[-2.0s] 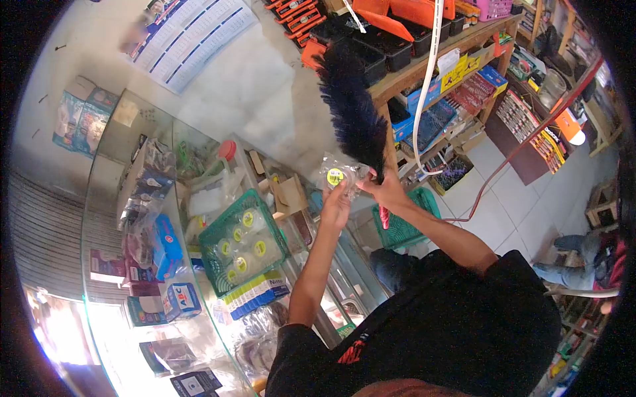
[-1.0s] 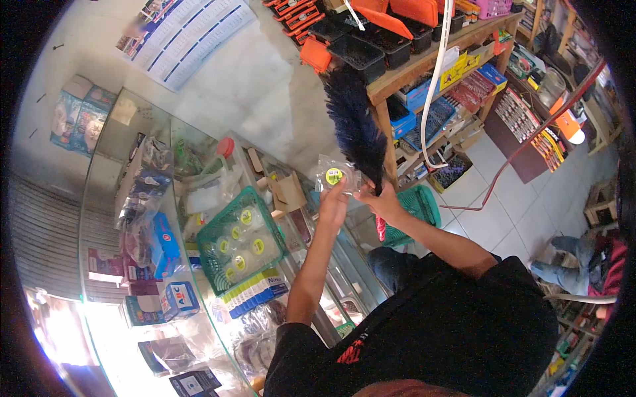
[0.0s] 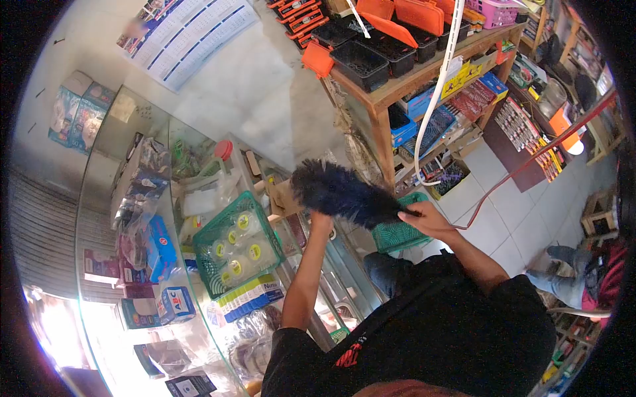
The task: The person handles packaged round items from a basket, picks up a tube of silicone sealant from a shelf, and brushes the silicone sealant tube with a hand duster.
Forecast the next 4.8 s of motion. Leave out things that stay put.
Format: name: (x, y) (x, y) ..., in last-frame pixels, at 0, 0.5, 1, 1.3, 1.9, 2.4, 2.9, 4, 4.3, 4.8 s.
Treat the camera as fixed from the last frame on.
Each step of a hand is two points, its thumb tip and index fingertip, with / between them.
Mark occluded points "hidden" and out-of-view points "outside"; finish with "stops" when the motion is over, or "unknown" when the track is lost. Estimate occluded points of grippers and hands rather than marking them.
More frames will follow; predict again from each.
dark feather duster with pink handle: (360, 200) (365, 189) (366, 185) (365, 198) (365, 180) (341, 210) (349, 55) stops
clear packaged round item with yellow label: (316, 181) (310, 183) (310, 182) (313, 182) (318, 181) (322, 174) (326, 177) (311, 178) (299, 175) (246, 172)
left hand: (327, 190)/(319, 181) (323, 187)/(311, 177) (323, 185)/(308, 174) (322, 187)/(307, 175) (322, 185)/(314, 173) (316, 188)/(310, 178) (327, 184)/(317, 173) (305, 180)/(309, 173) (295, 178)/(299, 171) (277, 187)/(296, 173)
right hand: (400, 214)/(416, 222) (404, 214)/(415, 220) (406, 215)/(419, 223) (406, 214)/(421, 221) (403, 213)/(419, 222) (384, 218)/(396, 220) (362, 88)/(363, 56) (320, 171)/(313, 145) (306, 172)/(296, 148) (250, 168)/(249, 151)

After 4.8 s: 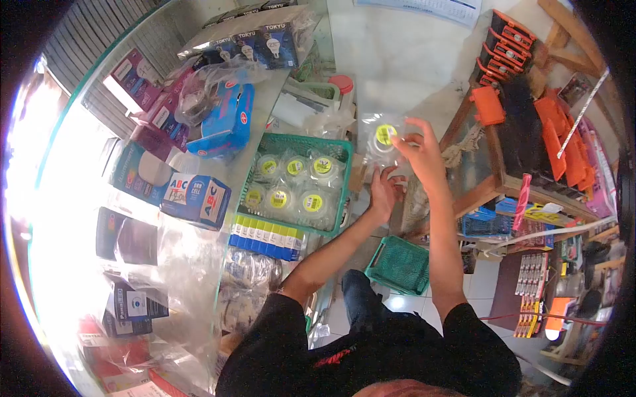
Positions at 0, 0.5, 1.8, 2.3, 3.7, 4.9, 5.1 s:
clear packaged round item with yellow label: (386, 136) (291, 155) (293, 160) (293, 160) hidden hidden hidden
left hand: (376, 165)/(398, 168) (386, 168)/(404, 173) (394, 170)/(404, 183) (404, 186)/(405, 197) (384, 358)/(381, 360) (502, 265)/(498, 268) (567, 248)/(563, 238)
right hand: (396, 139)/(405, 123) (298, 150)/(304, 137) (292, 315)/(284, 305) (340, 297)/(344, 275) outside (520, 305)/(511, 307) (519, 299)/(512, 298)

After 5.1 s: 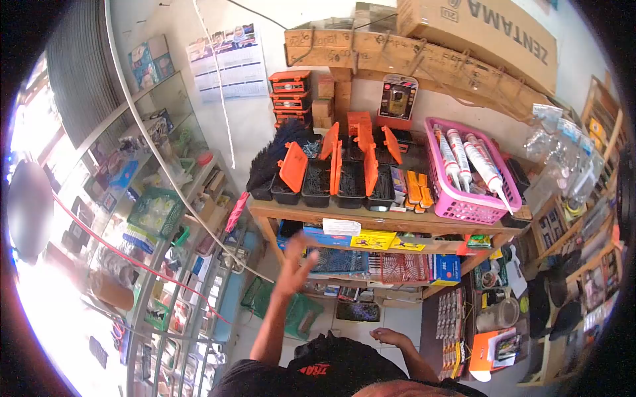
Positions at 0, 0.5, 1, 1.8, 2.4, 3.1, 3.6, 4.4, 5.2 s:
dark feather duster with pink handle: (266, 164) (271, 158) (287, 156) (510, 294) (493, 298) (481, 279) (490, 273) (486, 263) (411, 273)
white silicone sealant tube with red lettering: (483, 165) (483, 165) (483, 165) (483, 165) (486, 176) (495, 164) (472, 224) (412, 296) (363, 291)
left hand: (315, 255)/(311, 245) (254, 209)/(240, 205) (276, 228)/(276, 235) (442, 258)/(445, 248) (488, 185)/(501, 179) (504, 175)/(518, 163) (505, 221)/(497, 186) (416, 273)/(427, 287) (365, 268)/(381, 274)
right hand: (369, 334)/(371, 335) (343, 320)/(344, 320) (346, 314)/(345, 311) (462, 286)/(454, 286) (446, 308)/(440, 308) (445, 311)/(447, 304) (459, 303)/(458, 299) (464, 296)/(459, 301) (458, 301)/(457, 288)

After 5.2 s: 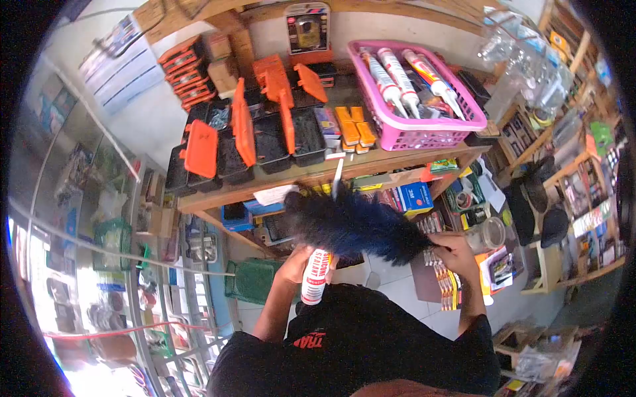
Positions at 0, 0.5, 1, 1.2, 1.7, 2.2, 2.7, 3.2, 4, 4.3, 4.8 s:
dark feather duster with pink handle: (370, 228) (354, 235) (343, 217) (342, 224) (350, 233) (351, 227) (333, 235) (330, 228) (332, 226) (335, 236) (336, 244)
white silicone sealant tube with red lettering: (319, 268) (285, 295) (282, 295) (281, 298) (282, 296) (283, 292) (288, 294) (281, 292) (281, 291) (275, 295) (283, 295)
left hand: (310, 246)/(333, 243) (275, 278)/(300, 271) (265, 277)/(289, 272) (260, 275)/(288, 268) (267, 277)/(293, 264) (266, 271)/(291, 260) (267, 270)/(289, 268) (262, 270)/(281, 265) (266, 275)/(287, 269) (266, 287)/(283, 264) (276, 280)/(290, 269)
right hand: (434, 251)/(430, 237) (419, 250)/(413, 238) (406, 234)/(403, 229) (407, 236)/(407, 232) (408, 245)/(409, 239) (409, 239)/(413, 238) (397, 243)/(389, 235) (396, 241)/(386, 232) (401, 246)/(390, 236) (401, 250)/(393, 240) (401, 255)/(394, 244)

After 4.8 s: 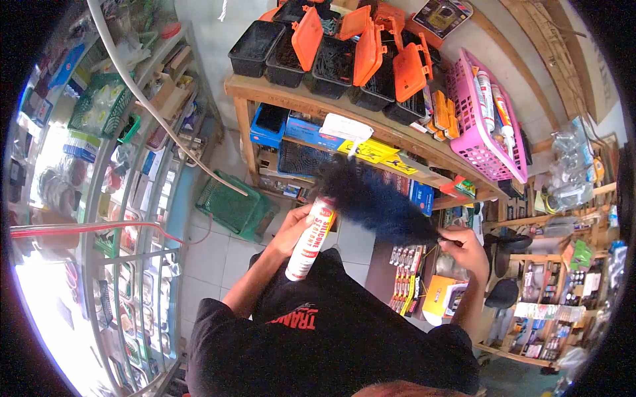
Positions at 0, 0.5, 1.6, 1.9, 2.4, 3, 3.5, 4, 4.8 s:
dark feather duster with pink handle: (384, 206) (390, 203) (400, 191) (394, 200) (396, 203) (380, 225) (378, 225) (379, 218) (386, 214)
white silicone sealant tube with red lettering: (312, 237) (319, 238) (325, 235) (320, 238) (320, 240) (310, 246) (311, 246) (310, 243) (312, 240)
left hand: (314, 217)/(329, 211) (318, 213)/(338, 218) (320, 208)/(338, 214) (318, 210)/(336, 218) (321, 213)/(336, 218) (313, 213)/(323, 228) (320, 225)/(327, 215) (310, 218)/(324, 222) (314, 216)/(325, 221)
right hand: (442, 244)/(438, 232) (449, 238)/(444, 224) (443, 241)/(443, 229) (438, 249)/(437, 237) (434, 254)/(435, 245) (430, 260)/(429, 253) (427, 260)/(426, 254) (425, 258)/(426, 251) (430, 255)/(431, 250)

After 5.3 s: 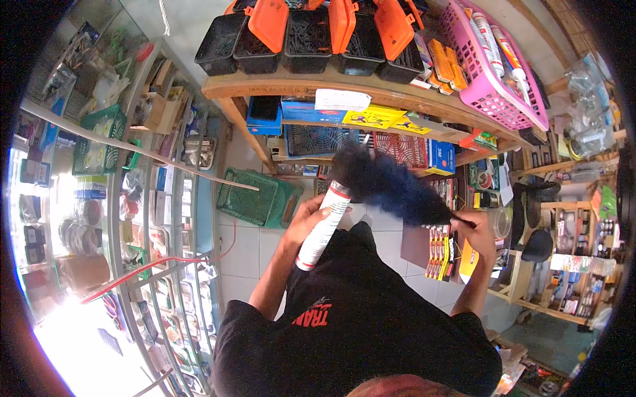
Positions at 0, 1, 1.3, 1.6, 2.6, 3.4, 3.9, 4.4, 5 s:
dark feather duster with pink handle: (397, 191) (382, 206) (385, 199) (391, 190) (386, 193) (398, 177) (397, 170) (388, 177) (391, 174)
left hand: (330, 211)/(342, 201) (317, 214)/(326, 200) (320, 218)/(332, 204) (320, 206)/(332, 195) (329, 202)/(334, 194) (335, 209)/(340, 199) (322, 201)/(336, 202) (328, 207)/(339, 192) (322, 206)/(342, 201)
right hand: (453, 226)/(453, 218) (442, 229)/(442, 225) (442, 224)/(445, 222) (444, 222)/(446, 219) (439, 226)/(437, 215) (440, 220)/(439, 214) (437, 219)/(437, 211) (436, 220)/(435, 210) (440, 220)/(440, 208)

